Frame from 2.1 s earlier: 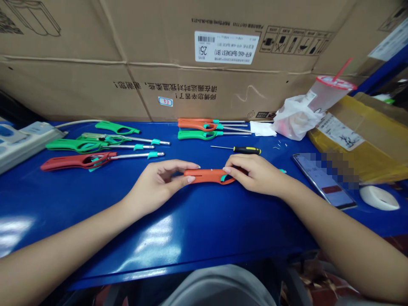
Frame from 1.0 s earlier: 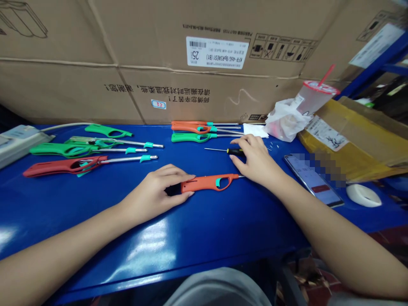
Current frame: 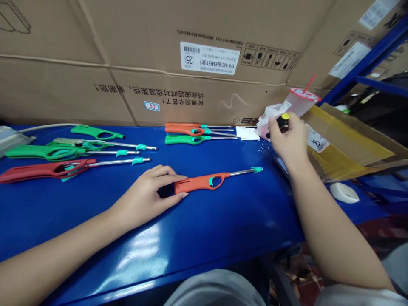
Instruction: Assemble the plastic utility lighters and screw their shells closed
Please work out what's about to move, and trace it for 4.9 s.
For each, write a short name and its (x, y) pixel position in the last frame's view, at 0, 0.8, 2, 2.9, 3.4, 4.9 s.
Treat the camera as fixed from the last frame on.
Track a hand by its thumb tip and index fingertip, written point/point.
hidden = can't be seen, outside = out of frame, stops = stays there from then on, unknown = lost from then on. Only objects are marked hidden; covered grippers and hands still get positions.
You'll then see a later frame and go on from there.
orange utility lighter: (203, 183) (204, 185) (205, 191) stops
black and yellow screwdriver: (275, 129) (267, 129) (220, 152) (210, 156) (209, 156) (217, 163)
small silver screw: hidden (235, 147) (177, 177) (173, 162) (173, 162) (182, 197)
left hand: (186, 192)/(190, 180) (188, 196)/(192, 183) (180, 179)/(179, 184) (165, 166)/(169, 162) (164, 167)/(169, 161) (190, 207)/(197, 195)
right hand: (268, 116)/(276, 127) (274, 107)/(273, 119) (226, 135)/(226, 143) (221, 147)/(213, 149) (218, 145)/(213, 149) (214, 157)/(211, 141)

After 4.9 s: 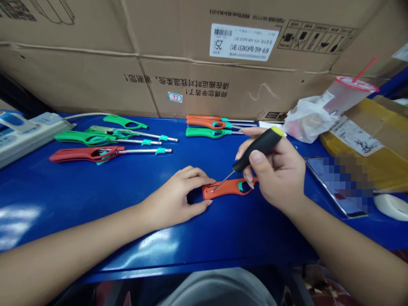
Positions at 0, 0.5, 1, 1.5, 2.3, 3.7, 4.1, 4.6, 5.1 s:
orange utility lighter: (231, 187) (231, 190) (230, 192) (231, 191) (228, 192) (225, 193) (227, 192) (228, 190) (230, 190)
black and yellow screwdriver: (249, 157) (242, 168) (239, 170) (235, 172) (228, 171) (227, 179) (223, 177) (220, 181) (227, 181)
right hand: (252, 150)/(246, 132) (239, 170)/(236, 146) (231, 176)/(228, 150) (238, 182)/(237, 140) (220, 186)/(207, 150) (219, 190)/(212, 168) (229, 182)/(208, 162) (221, 192)/(200, 173) (211, 187)/(212, 173)

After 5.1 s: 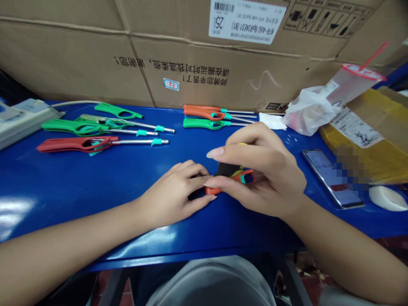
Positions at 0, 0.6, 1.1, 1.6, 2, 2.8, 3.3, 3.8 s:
orange utility lighter: (228, 181) (226, 182) (228, 182) (225, 183) (225, 183) (225, 183) (225, 185) (224, 189)
black and yellow screwdriver: (226, 170) (225, 160) (227, 171) (221, 164) (226, 163) stops
right hand: (209, 177)/(210, 161) (225, 168)/(212, 135) (211, 180)/(207, 158) (225, 173)/(202, 149) (227, 173)/(210, 142) (224, 172)/(204, 136) (221, 172)/(206, 143) (221, 176)/(206, 140)

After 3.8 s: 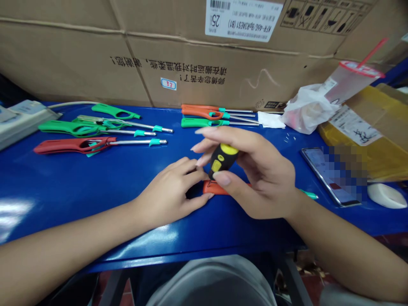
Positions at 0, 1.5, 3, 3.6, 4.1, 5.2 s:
orange utility lighter: (222, 189) (217, 184) (198, 162) (200, 163) (201, 164) (210, 101)
black and yellow screwdriver: (221, 162) (232, 145) (223, 179) (223, 179) (223, 179) (218, 168)
left hand: (209, 191)/(210, 182) (211, 190)/(213, 180) (204, 170)/(197, 170) (207, 168)/(198, 176) (209, 171)/(202, 177) (204, 108)/(208, 103)
right hand: (217, 176)/(199, 140) (236, 149)/(230, 143) (262, 159)/(265, 170) (235, 162)/(241, 167) (235, 167)/(232, 167) (224, 176)/(218, 168)

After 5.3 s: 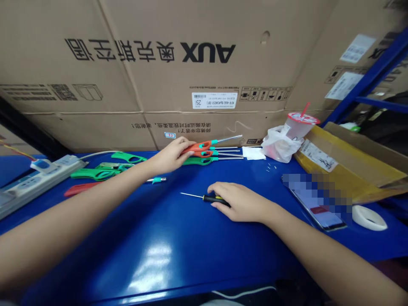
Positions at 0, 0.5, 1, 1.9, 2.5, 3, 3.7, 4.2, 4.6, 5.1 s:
black and yellow screwdriver: (209, 199) (213, 193) (214, 190) (216, 187) (223, 178) (225, 176) (231, 175) (222, 178) stops
red utility lighter body shell: (80, 189) (80, 189) (80, 189) (107, 185) (116, 183) (155, 200) (221, 191) (204, 197) (204, 205) (203, 210)
teal lighter trigger: hidden hidden hidden hidden hidden hidden hidden (214, 196) (217, 203) (217, 205)
right hand: (214, 205)/(209, 199) (219, 195)/(215, 193) (221, 192)/(216, 190) (222, 187)/(217, 187) (228, 180)/(225, 178) (229, 178)/(227, 175) (229, 175)/(226, 175) (219, 204)/(218, 193) (219, 212)/(221, 201) (220, 189)/(223, 189)

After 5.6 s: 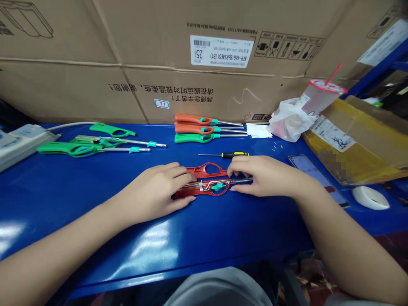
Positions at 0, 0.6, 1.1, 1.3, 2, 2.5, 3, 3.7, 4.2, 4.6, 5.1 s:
red utility lighter body shell: (201, 190) (202, 190) (206, 186) (205, 189) (204, 169) (203, 169) (203, 170) (202, 171) (203, 165) stops
red lighter cover shell: (201, 171) (199, 170) (204, 197) (204, 208) (204, 186) stops
lighter inner mechanism with metal tube: (204, 185) (204, 186) (204, 184) (204, 187) (203, 166) (202, 167) (203, 169) (204, 168) (206, 174) stops
teal lighter trigger: (218, 186) (218, 186) (218, 187) (218, 188) (215, 170) (214, 170) (215, 172) (214, 169) (217, 177) stops
left hand: (192, 195)/(194, 184) (187, 179)/(189, 168) (189, 204)/(188, 195) (190, 219)/(190, 213) (193, 187)/(196, 172) (189, 172)/(188, 165) (190, 173)/(188, 166) (191, 171)/(192, 167) (191, 175)/(194, 173) (190, 176)/(194, 172) (193, 181)/(196, 175)
right hand: (234, 188)/(232, 181) (227, 174)/(224, 169) (242, 181)/(243, 185) (237, 185)/(234, 184) (231, 166)/(229, 167) (231, 166)/(230, 168) (222, 174)/(222, 167) (218, 165)/(217, 168) (221, 174)/(222, 175) (224, 173)/(223, 172) (228, 174)/(228, 176)

